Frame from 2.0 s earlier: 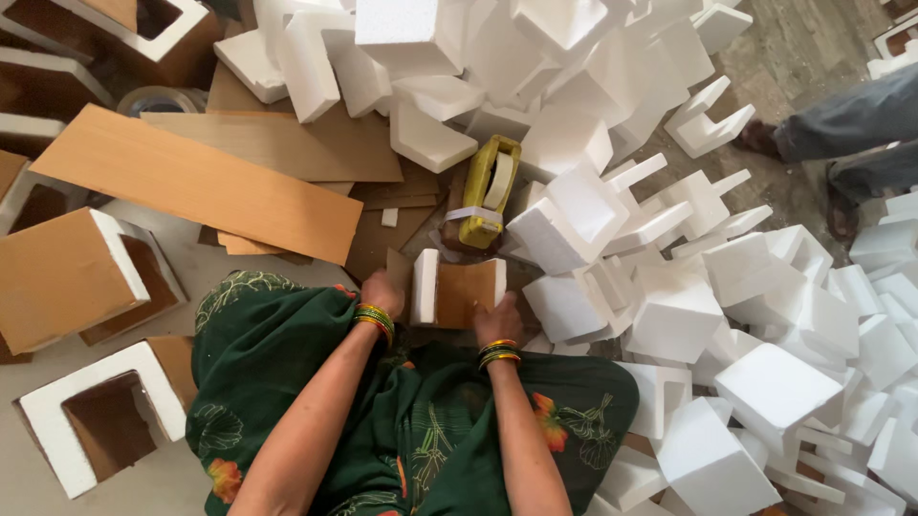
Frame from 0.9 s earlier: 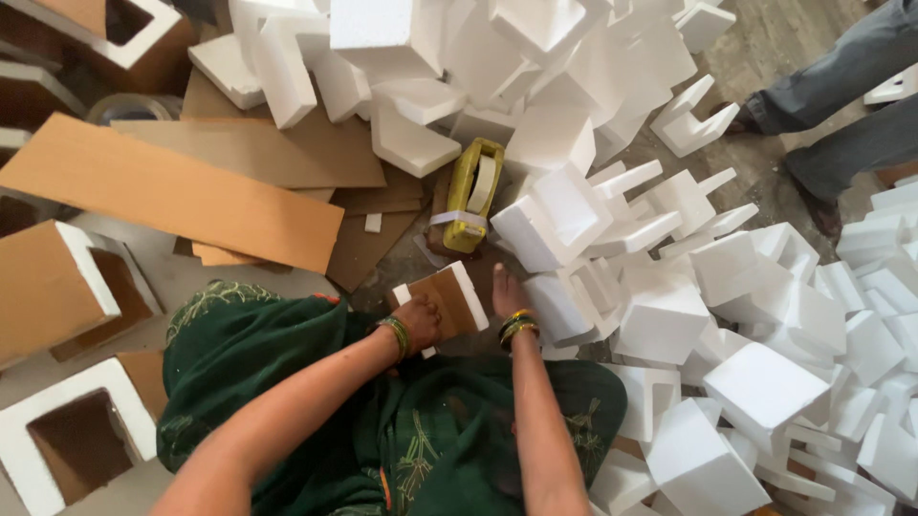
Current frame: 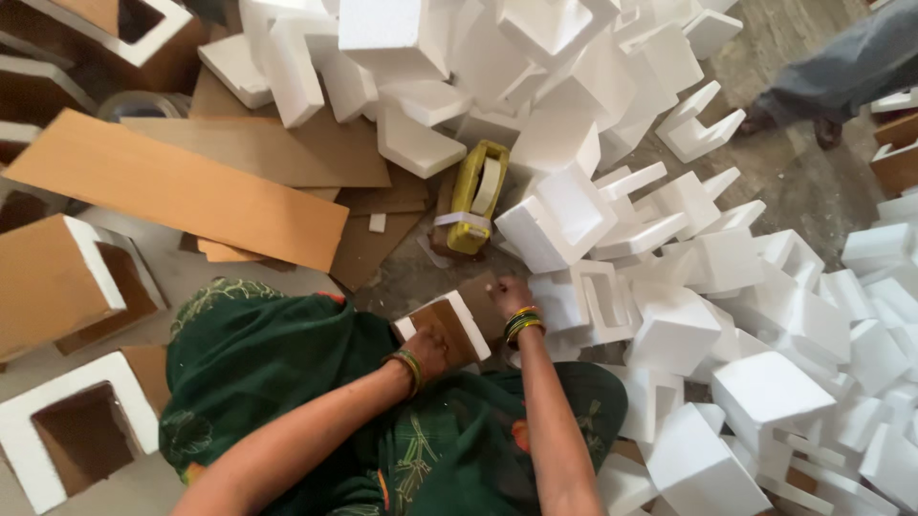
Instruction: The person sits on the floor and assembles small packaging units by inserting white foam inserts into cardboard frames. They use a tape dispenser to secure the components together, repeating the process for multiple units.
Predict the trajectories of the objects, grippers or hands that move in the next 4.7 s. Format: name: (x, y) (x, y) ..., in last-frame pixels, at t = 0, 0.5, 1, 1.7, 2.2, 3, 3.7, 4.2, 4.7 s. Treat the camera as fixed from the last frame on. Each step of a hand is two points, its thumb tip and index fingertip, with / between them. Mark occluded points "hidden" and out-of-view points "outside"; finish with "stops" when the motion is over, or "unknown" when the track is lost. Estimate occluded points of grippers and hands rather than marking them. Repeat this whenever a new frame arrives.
U-shaped white foam insert with brown cardboard wrap: (445, 330) (433, 309) (434, 319) (434, 306) (443, 307) (444, 305) (445, 305) (439, 298) (447, 307)
left hand: (431, 368)/(432, 361) (442, 344)/(442, 340) (440, 284)/(444, 265) (422, 284)/(435, 251) (422, 277)/(439, 256) (424, 279)/(440, 256) (432, 281)/(446, 255) (431, 277)/(443, 242) (433, 281)/(446, 259)
right hand: (488, 289)/(495, 286) (445, 302)/(458, 273) (448, 297)/(460, 269) (458, 288)/(461, 266) (464, 253)/(484, 243) (439, 297)/(443, 298) (449, 292)/(454, 284) (461, 301)/(471, 258) (457, 249)/(460, 261)

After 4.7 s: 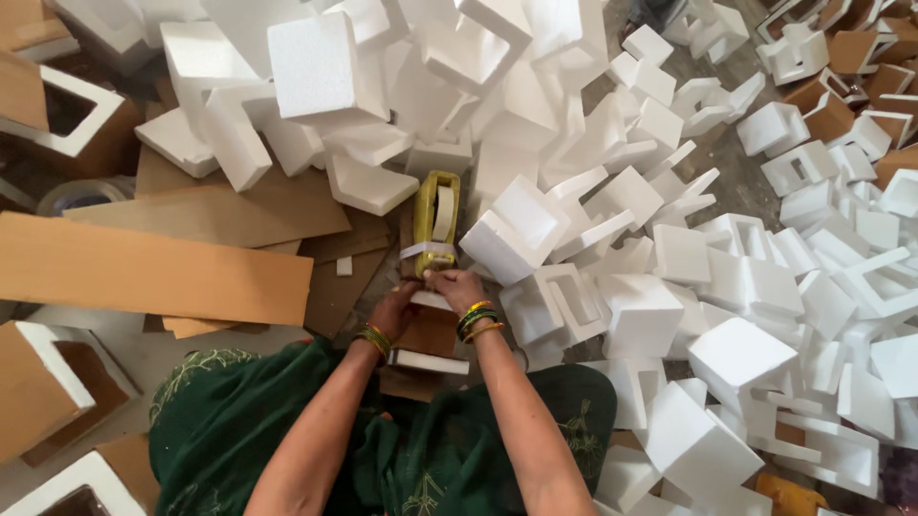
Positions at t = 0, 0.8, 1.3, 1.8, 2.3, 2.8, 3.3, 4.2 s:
left hand: (411, 309)/(420, 285) (421, 316)/(427, 290) (409, 324)/(398, 269) (405, 311)/(420, 292) (405, 311)/(420, 289) (430, 319)/(422, 290) (433, 314)/(419, 287) (425, 315)/(412, 296)
right hand: (429, 275)/(434, 285) (447, 277)/(447, 287) (450, 322)/(446, 296) (453, 271)/(456, 257) (437, 328)/(436, 324) (441, 333)/(438, 326) (430, 285)/(431, 294) (448, 357)/(490, 354)

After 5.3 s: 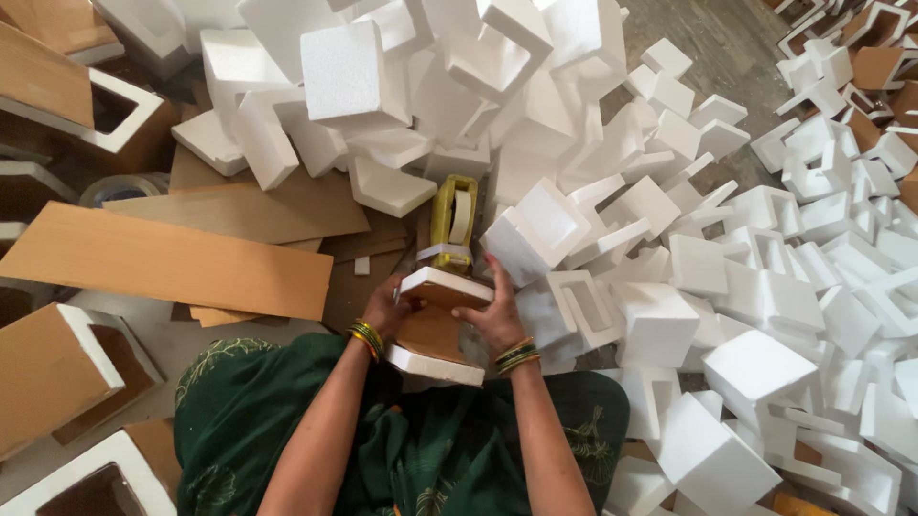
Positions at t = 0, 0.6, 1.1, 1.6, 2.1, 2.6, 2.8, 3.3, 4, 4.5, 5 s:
U-shaped white foam insert with brown cardboard wrap: (438, 325) (453, 330) (439, 338) (444, 339) (442, 338) (437, 347) (439, 344) (437, 339) (440, 348) (438, 344) (435, 337)
left hand: (421, 302)/(421, 285) (441, 323)/(430, 267) (416, 305)/(425, 281) (424, 309)/(430, 285) (417, 309)/(431, 284) (422, 312)/(430, 287) (427, 310)/(431, 286) (425, 311)/(430, 279) (433, 314)/(431, 289) (431, 316)/(434, 286) (416, 316)/(398, 280)
right hand: (451, 314)/(484, 255) (452, 317)/(461, 298) (454, 313)/(455, 291) (454, 242)/(458, 247) (429, 339)/(429, 334) (435, 328)/(432, 325) (449, 326)/(451, 317) (456, 321)/(456, 286) (442, 273)/(448, 277) (439, 282)/(444, 284) (464, 313)/(463, 290)

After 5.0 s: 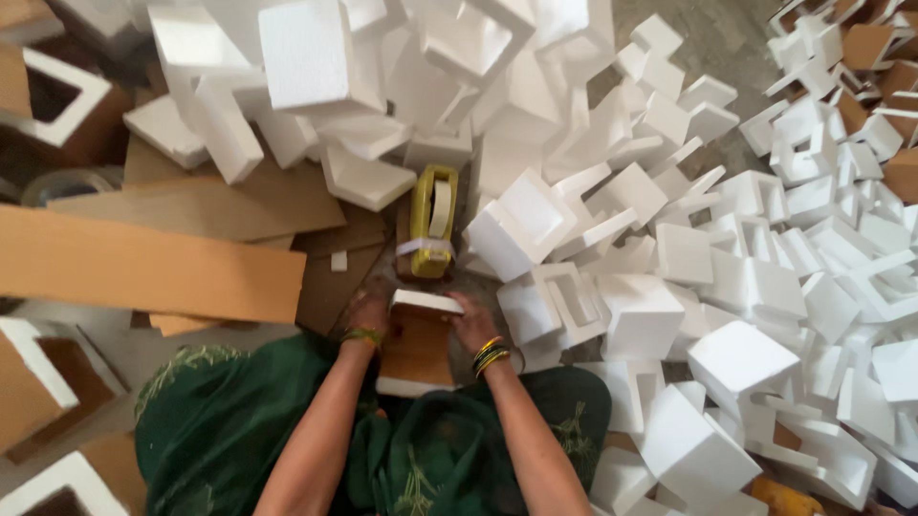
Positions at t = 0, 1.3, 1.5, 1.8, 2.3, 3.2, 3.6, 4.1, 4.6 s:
U-shaped white foam insert with brown cardboard wrap: (420, 344) (413, 343) (415, 344) (414, 345) (417, 344) (409, 331) (437, 319) (431, 329) (427, 348)
left hand: (400, 322)/(381, 285) (404, 310)/(421, 284) (425, 320)/(420, 285) (429, 313)/(414, 283) (420, 311)/(419, 288) (381, 299)/(361, 292) (412, 356)/(389, 321) (410, 347)/(398, 353) (411, 341)/(393, 315)
right hand: (450, 320)/(450, 296) (433, 330)/(433, 325) (430, 322)/(429, 321) (449, 304)/(455, 299) (431, 298)/(427, 301) (391, 399)/(471, 330) (449, 347)/(470, 327) (451, 324)/(471, 299) (456, 339)/(453, 302)

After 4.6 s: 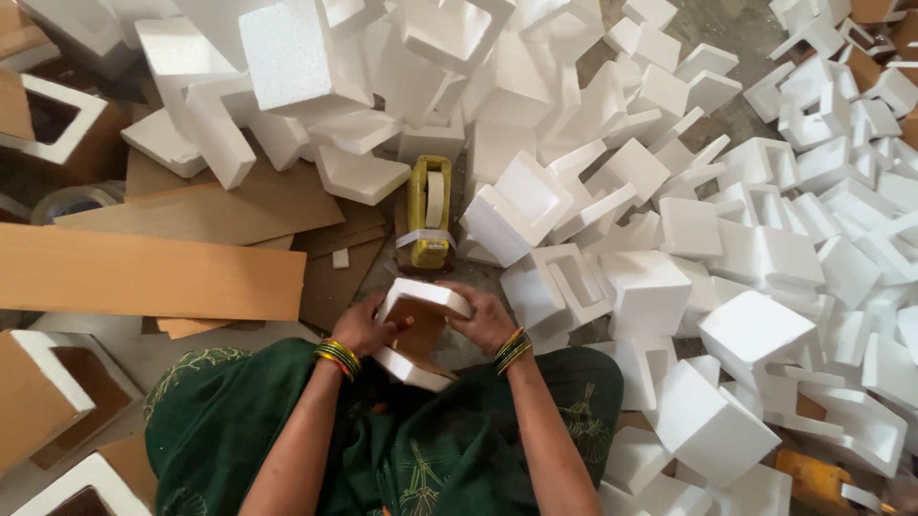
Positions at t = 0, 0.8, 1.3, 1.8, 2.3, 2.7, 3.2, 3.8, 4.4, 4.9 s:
U-shaped white foam insert with brown cardboard wrap: (419, 331) (379, 286) (397, 305) (417, 308) (410, 310) (423, 313) (414, 302) (416, 298) (421, 293) (411, 344)
left hand: (404, 325)/(386, 301) (343, 299)/(329, 276) (368, 319)/(348, 307) (391, 331)/(372, 316) (384, 331)/(381, 316) (397, 329)/(391, 318) (392, 329)/(384, 310) (388, 327)/(374, 299) (387, 317)/(368, 286) (381, 372)/(366, 340)
right hand: (447, 320)/(441, 283) (434, 230)/(442, 234) (405, 257)/(405, 253) (381, 382)/(383, 376) (387, 383)/(388, 381) (389, 381)/(388, 376) (386, 380)/(387, 376) (410, 338)/(422, 323) (454, 299)/(444, 285) (454, 288)/(435, 300)

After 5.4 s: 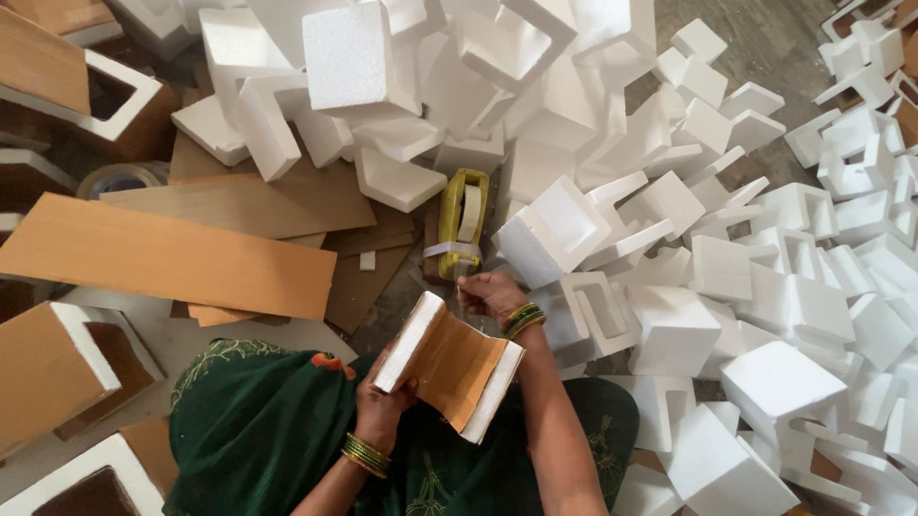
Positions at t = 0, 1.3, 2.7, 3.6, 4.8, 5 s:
U-shaped white foam insert with brown cardboard wrap: (450, 367) (463, 458) (454, 386) (457, 398) (428, 350) (426, 342)
left hand: (412, 383)/(398, 346) (448, 506)/outside (401, 370)/(402, 322) (412, 378)/(413, 336) (376, 352)/(369, 328) (391, 364)/(375, 342)
right hand: (463, 279)/(464, 290) (484, 421)/(499, 395) (558, 345)/(503, 336) (482, 382)/(464, 355) (464, 248)/(467, 254) (474, 264)/(469, 267)

